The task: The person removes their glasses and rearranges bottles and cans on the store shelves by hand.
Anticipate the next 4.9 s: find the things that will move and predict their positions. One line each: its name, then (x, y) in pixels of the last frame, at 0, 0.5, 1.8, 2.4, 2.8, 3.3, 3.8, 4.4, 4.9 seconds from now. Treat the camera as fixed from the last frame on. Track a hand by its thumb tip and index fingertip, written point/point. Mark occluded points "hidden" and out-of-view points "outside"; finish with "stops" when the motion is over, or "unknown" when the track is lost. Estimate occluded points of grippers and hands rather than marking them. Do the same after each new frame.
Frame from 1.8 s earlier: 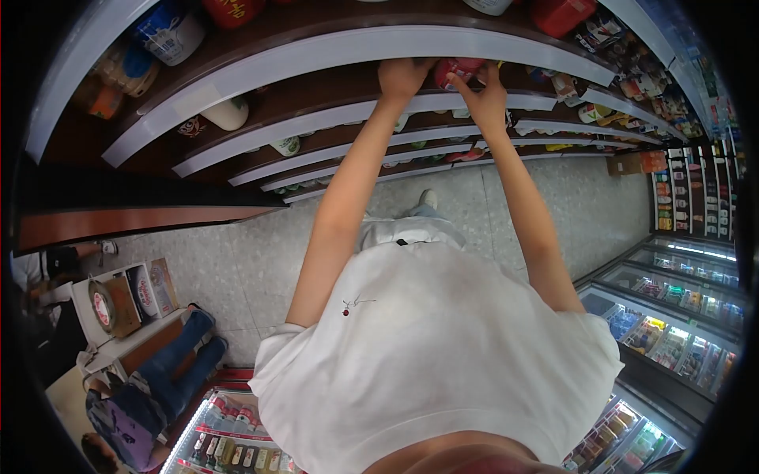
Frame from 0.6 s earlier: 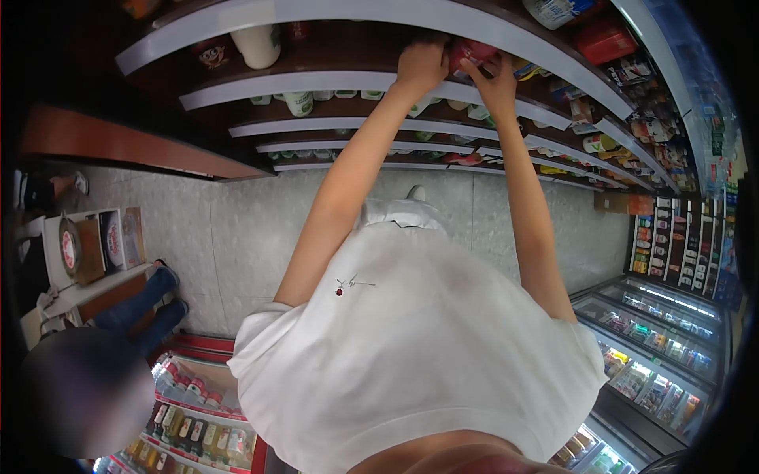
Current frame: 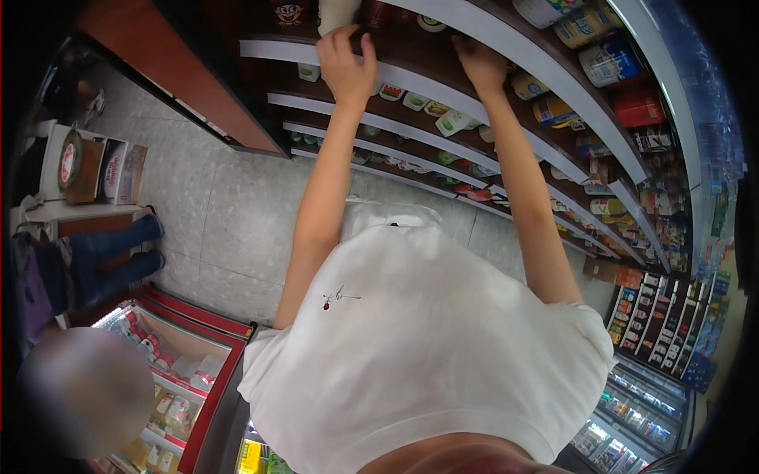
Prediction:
white bottle with green label: (338, 14) (338, 14) (530, 88) (533, 77) (533, 77) (533, 77) (533, 77) (533, 77) hidden
white coconut drink bottle: (433, 23) (429, 34) hidden (483, 72) (484, 73) (507, 80) stops
red drink can: (377, 14) (377, 14) hidden hidden hidden hidden hidden (408, 34) hidden
left hand: (368, 36)/(359, 29) (359, 20)/(317, 3) (513, 106)/(506, 63) (489, 80)/(474, 52) (487, 80)/(468, 55) (401, 15)/outside (405, 22)/(392, 3) (421, 43)/(403, 14) (469, 55)/(455, 29)
right hand: (455, 37)/(473, 25) (433, 24)/(449, 15) (496, 137)/(501, 129) (472, 155)/(472, 150) (465, 156)/(464, 152) (471, 135)/(473, 128) (486, 68)/(501, 73) (449, 41)/(456, 36) (507, 91)/(510, 86)

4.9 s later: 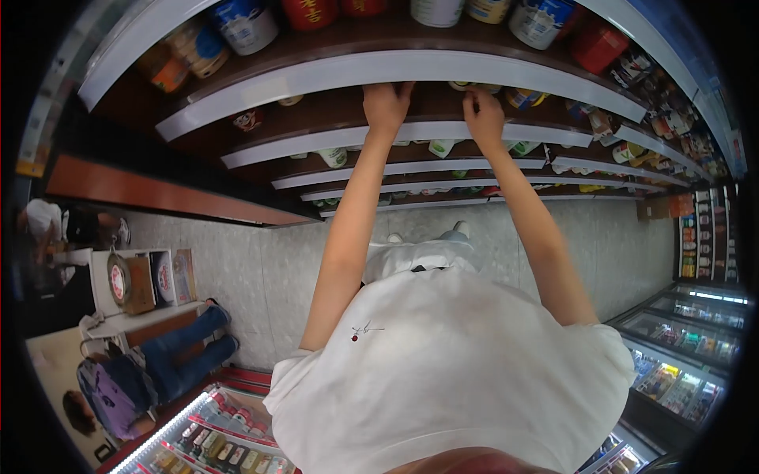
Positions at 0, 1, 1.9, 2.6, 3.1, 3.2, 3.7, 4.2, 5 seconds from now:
left hand: (414, 82)/(389, 64) (412, 93)/(407, 75) (411, 96)/(404, 73) (376, 83)/(356, 64) (345, 69)/(338, 63) (345, 68)/(338, 61) (339, 58)/(331, 54) (329, 71)/(321, 69) (327, 53)/(319, 51)

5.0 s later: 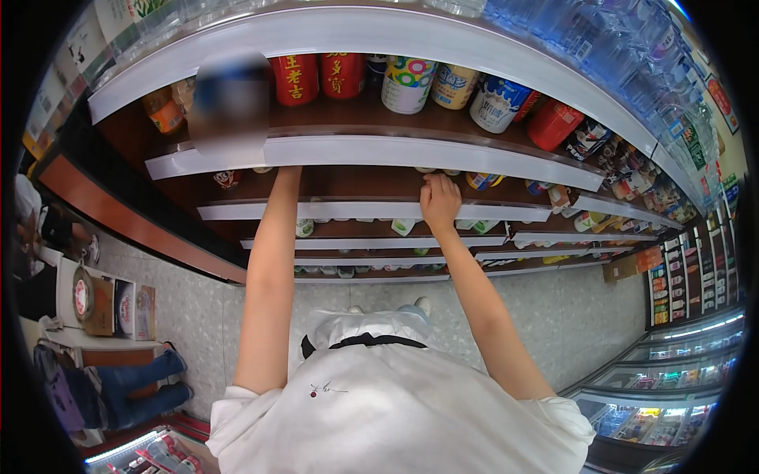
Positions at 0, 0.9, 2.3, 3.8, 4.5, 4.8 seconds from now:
beige drink bottle: (262, 169) (262, 169) (258, 168) (359, 167) stops
red can with cartoon face: (225, 179) (225, 179) (225, 179) (225, 179) (233, 172) (282, 165)
left hand: (307, 125)/(300, 122) (284, 163)/(276, 158) (277, 158)/(251, 143) (254, 258)/(248, 257) (235, 171)/(218, 155) (282, 168)/(272, 152)
right hand: (428, 184)/(428, 178) (429, 183)/(428, 179) (374, 276)/(370, 272) (377, 320)/(374, 316) (300, 321)/(301, 315) (299, 316)/(300, 310)

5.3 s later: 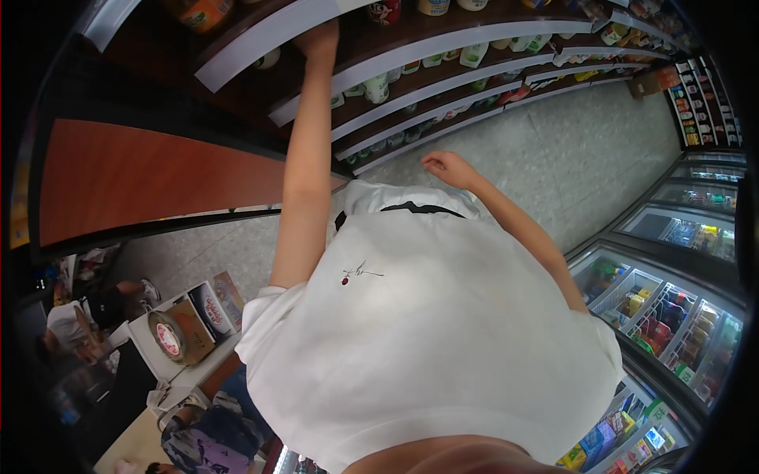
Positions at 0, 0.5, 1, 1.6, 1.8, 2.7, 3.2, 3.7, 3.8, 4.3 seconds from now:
pinkish-red drink can: hidden (325, 32) (317, 41) (344, 32) (386, 16) hidden hidden (412, 8) stops
white coconut drink bottle: (267, 58) (267, 58) (267, 58) (267, 58) (267, 58) (275, 53) (362, 38) (375, 22) (375, 22) (358, 30)
left hand: (331, 3)/outside (334, 30)/(303, 15) (325, 47)/(280, 25) (353, 42)/(311, 19) (397, 27)/(363, 8) (293, 46)/(263, 43) (374, 37)/(347, 13) (346, 3)/outside (343, 5)/outside (342, 34)/(311, 27)
right hand: (427, 167)/(424, 162) (420, 95)/(415, 86) (375, 10)/(399, 2) (365, 10)/(365, 1) (416, 24)/(411, 19) (386, 76)/(378, 71) (388, 40)/(395, 18) (401, 59)/(401, 35) (394, 62)/(396, 32) (353, 43)/(358, 32)

